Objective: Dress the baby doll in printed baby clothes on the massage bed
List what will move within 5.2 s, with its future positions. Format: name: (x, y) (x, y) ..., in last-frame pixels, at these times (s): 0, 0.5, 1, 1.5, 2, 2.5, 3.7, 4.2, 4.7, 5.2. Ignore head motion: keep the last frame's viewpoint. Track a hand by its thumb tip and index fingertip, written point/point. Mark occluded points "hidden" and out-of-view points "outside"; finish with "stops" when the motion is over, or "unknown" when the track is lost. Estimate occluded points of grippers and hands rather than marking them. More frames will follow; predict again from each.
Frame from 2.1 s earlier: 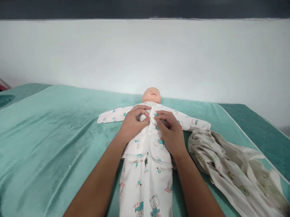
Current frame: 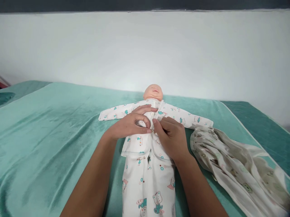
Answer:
white baby top with teal print: (150, 135) (149, 136) (149, 136) (149, 136) (149, 136) (143, 136) (134, 123) (125, 121) (127, 137) (125, 136)
left hand: (153, 131)/(148, 132) (149, 132)/(148, 132) (151, 131)/(151, 133) (153, 132)/(150, 130) (158, 125)/(159, 109) (148, 117)/(151, 110) (126, 101)/(124, 105) (113, 105)/(113, 105) (133, 110)/(139, 103) (123, 108)/(130, 103)
right hand: (154, 120)/(160, 136) (154, 120)/(164, 135) (153, 121)/(160, 137) (154, 122)/(157, 115) (160, 119)/(161, 113) (169, 118)/(170, 115) (175, 118)/(171, 111) (193, 117)/(190, 114) (171, 117)/(165, 107) (182, 111)/(173, 109)

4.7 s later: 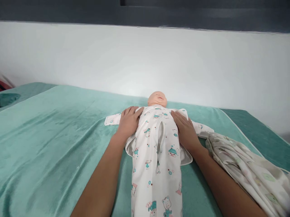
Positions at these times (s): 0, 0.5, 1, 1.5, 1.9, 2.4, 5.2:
baby doll: (157, 127) (157, 127) (156, 126) (157, 126) (158, 127) (170, 128) (155, 126)
white baby top with teal print: (131, 142) (129, 140) (129, 142) (130, 141) (131, 142) (137, 139) (127, 138)
left hand: (138, 116)/(144, 108) (128, 113)/(135, 108) (134, 119)/(138, 109) (133, 120)/(135, 110) (133, 120)/(133, 110) (132, 121)/(131, 113) (125, 117)/(126, 112)
right hand: (175, 124)/(169, 113) (185, 118)/(176, 116) (146, 111)/(142, 106) (143, 118)/(141, 112) (137, 117)/(136, 116) (151, 110)/(151, 113) unknown

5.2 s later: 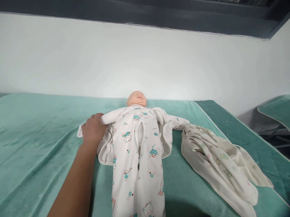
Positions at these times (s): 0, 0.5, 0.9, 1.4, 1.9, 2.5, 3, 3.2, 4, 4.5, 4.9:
baby doll: (137, 127) (137, 127) (137, 127) (137, 127) (136, 124) (126, 122) (123, 123) (126, 125) (130, 126) stops
white baby top with teal print: (107, 145) (107, 146) (107, 146) (164, 138) (165, 136) (159, 132) (160, 132) (162, 133) (163, 139) stops
white baby pants with teal print: (138, 164) (138, 164) (138, 164) (138, 164) (138, 164) (138, 164) (138, 164) (138, 164) (129, 165) (128, 181) (131, 202)
left hand: (103, 121)/(103, 116) (105, 123)/(109, 111) (107, 124)/(113, 110) (135, 116)/(140, 111) (158, 120)/(159, 119) (146, 113)/(150, 109) (144, 113)/(148, 109) (152, 115)/(154, 112) (122, 114)/(121, 112) (126, 118)/(123, 123) (114, 128)/(112, 136)

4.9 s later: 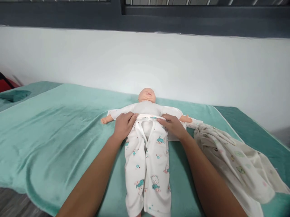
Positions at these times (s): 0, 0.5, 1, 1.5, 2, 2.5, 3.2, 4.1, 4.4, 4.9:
white baby pants with teal print: (148, 163) (148, 172) (146, 162) (148, 165) (148, 165) (146, 173) (146, 185) outside hidden hidden
left hand: (137, 114)/(133, 122) (133, 132)/(130, 127) (128, 125)/(125, 127) (136, 132)/(129, 123) (129, 132)/(125, 132) (134, 156)/(126, 159) outside/(140, 159) outside/(142, 189) outside/(124, 204) (94, 192)/(100, 167)
right hand: (158, 119)/(164, 124) (158, 139)/(162, 129) (163, 128)/(167, 133) (157, 145)/(163, 139) (165, 141)/(168, 141) (155, 158)/(157, 156) (152, 216)/(159, 159) outside outside/(163, 183) (151, 164)/(167, 153)

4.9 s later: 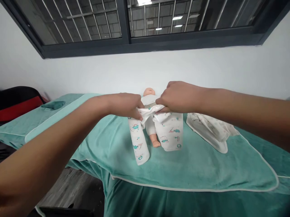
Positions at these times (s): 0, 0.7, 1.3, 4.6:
baby doll: (150, 105) (150, 105) (150, 105) (119, 102)
white baby pants with teal print: (155, 125) (162, 154) (154, 133) hidden
left hand: (141, 119)/(139, 116) (156, 115)/(154, 115) (152, 137)/(160, 125) (114, 102)/(112, 101)
right hand: (159, 113)/(165, 109) (153, 101)/(164, 104) (148, 98)/(158, 100) (134, 90)/(135, 96)

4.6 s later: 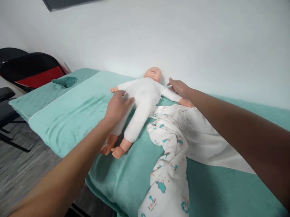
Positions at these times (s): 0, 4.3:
baby doll: (141, 96) (151, 103)
right hand: (169, 78)/(168, 88) outside

